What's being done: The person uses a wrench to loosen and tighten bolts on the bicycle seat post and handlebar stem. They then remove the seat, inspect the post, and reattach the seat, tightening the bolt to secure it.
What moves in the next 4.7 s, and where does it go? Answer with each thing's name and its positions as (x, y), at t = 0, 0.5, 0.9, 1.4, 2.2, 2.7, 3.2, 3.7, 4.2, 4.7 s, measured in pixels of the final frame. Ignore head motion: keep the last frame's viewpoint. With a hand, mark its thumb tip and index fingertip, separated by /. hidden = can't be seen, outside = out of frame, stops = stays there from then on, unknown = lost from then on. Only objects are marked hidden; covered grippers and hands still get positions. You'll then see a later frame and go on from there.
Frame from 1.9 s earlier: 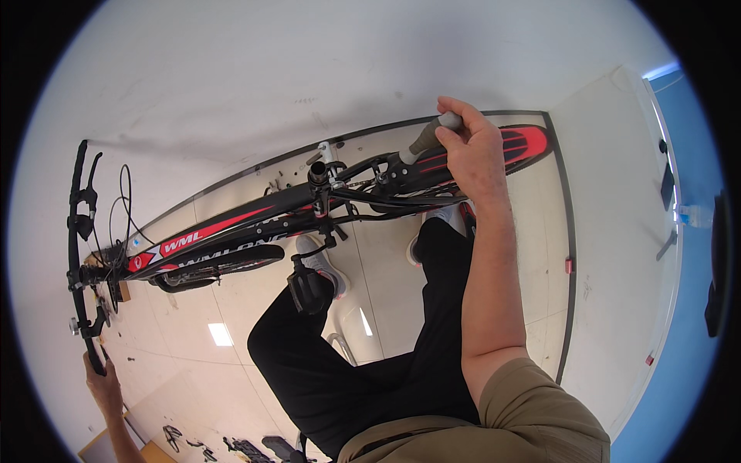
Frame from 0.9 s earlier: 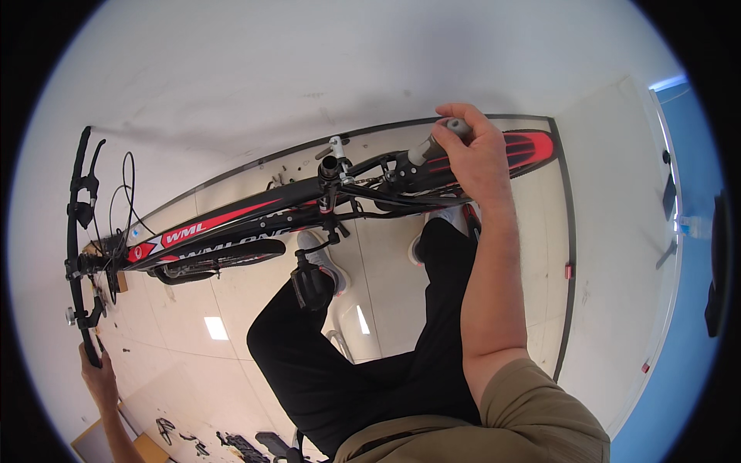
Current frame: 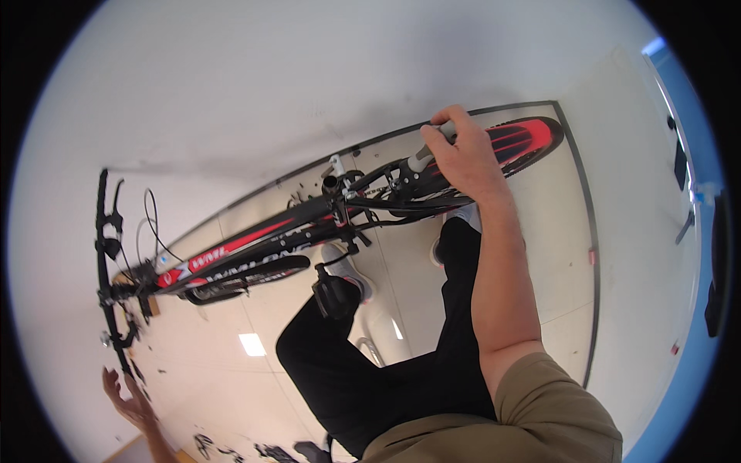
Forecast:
left hand: (121, 376)/(103, 366) (377, 253)/(382, 247) (373, 193)/(379, 197) (383, 185)/(388, 189) stops
right hand: (431, 131)/(439, 125) (437, 133)/(448, 133) (435, 133)/(445, 132) (441, 131)/(450, 134) (440, 140)/(443, 131) (438, 143)/(445, 126) (437, 145)/(446, 128) (433, 142)/(444, 134) (430, 141)/(440, 135) (436, 141)/(443, 133)

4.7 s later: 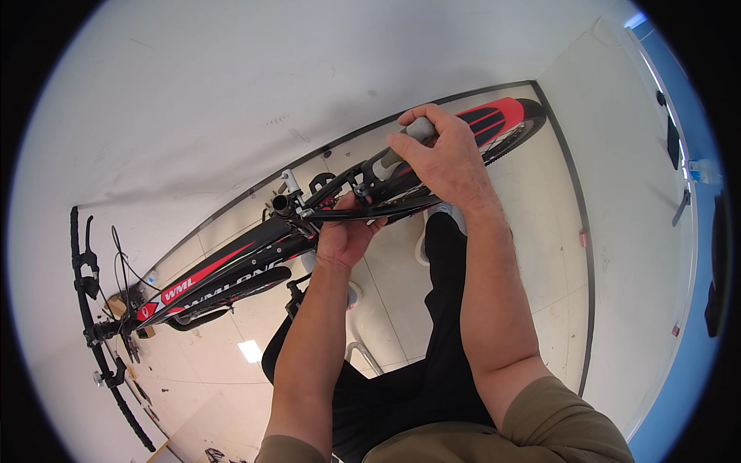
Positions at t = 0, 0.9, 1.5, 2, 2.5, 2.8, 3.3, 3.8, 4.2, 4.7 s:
left hand: (346, 191)/(355, 195) (344, 194)/(355, 192) (329, 196)/(356, 198) (329, 198)/(355, 193) (328, 195)/(354, 199) (329, 196)/(356, 199) (328, 198)/(355, 196) stops

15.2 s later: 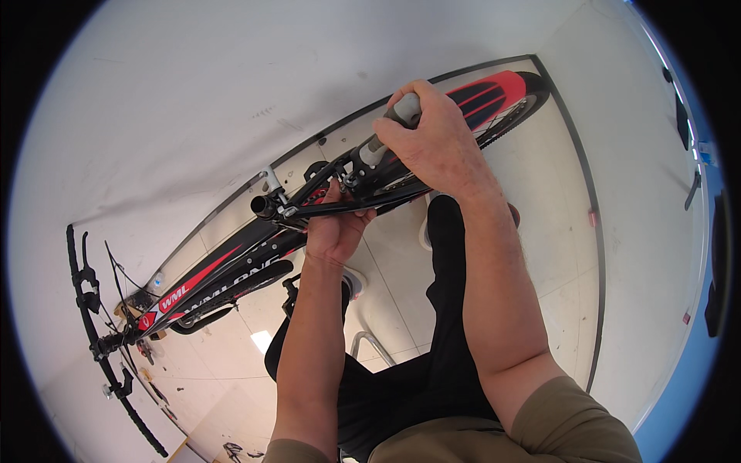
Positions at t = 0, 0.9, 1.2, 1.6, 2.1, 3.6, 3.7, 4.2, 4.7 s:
grey and olive screwdriver: (381, 140) (380, 138) (380, 139) (381, 138) (380, 138) (430, 149) (428, 175) hidden hidden
right hand: (384, 125)/(400, 117) (383, 125)/(399, 113) (384, 126)/(399, 117) (385, 126)/(400, 117) (384, 124)/(399, 116) (418, 102)/(412, 97) (392, 142)/(388, 140) (351, 186)/(349, 179) (350, 186)/(351, 177)

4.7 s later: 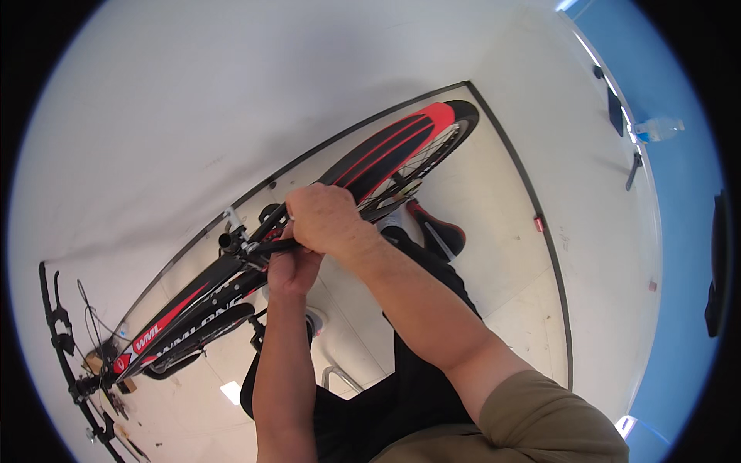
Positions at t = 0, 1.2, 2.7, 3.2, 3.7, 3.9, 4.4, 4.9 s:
grey and olive screwdriver: hidden (425, 159) (424, 213) outside (446, 359) (405, 344) (363, 403) (357, 434)
black and red rear mudguard: (380, 154) (377, 158) (395, 127) (309, 425) (373, 329) (348, 352) (323, 385) (333, 398)
left hand: (289, 221)/(298, 219) (293, 219)/(300, 226) (338, 326)/(341, 313) (347, 369)/(311, 340) (334, 433)/(335, 422) (324, 440)/(329, 432) (310, 430)/(317, 426) (324, 440)/(325, 439)
right hand: (302, 224)/(303, 215) (402, 134)/(423, 134) (400, 131)/(404, 120) outside (410, 309)/(400, 309) (373, 302)/(370, 307) (346, 428)/(336, 408) (334, 441)/(323, 428)

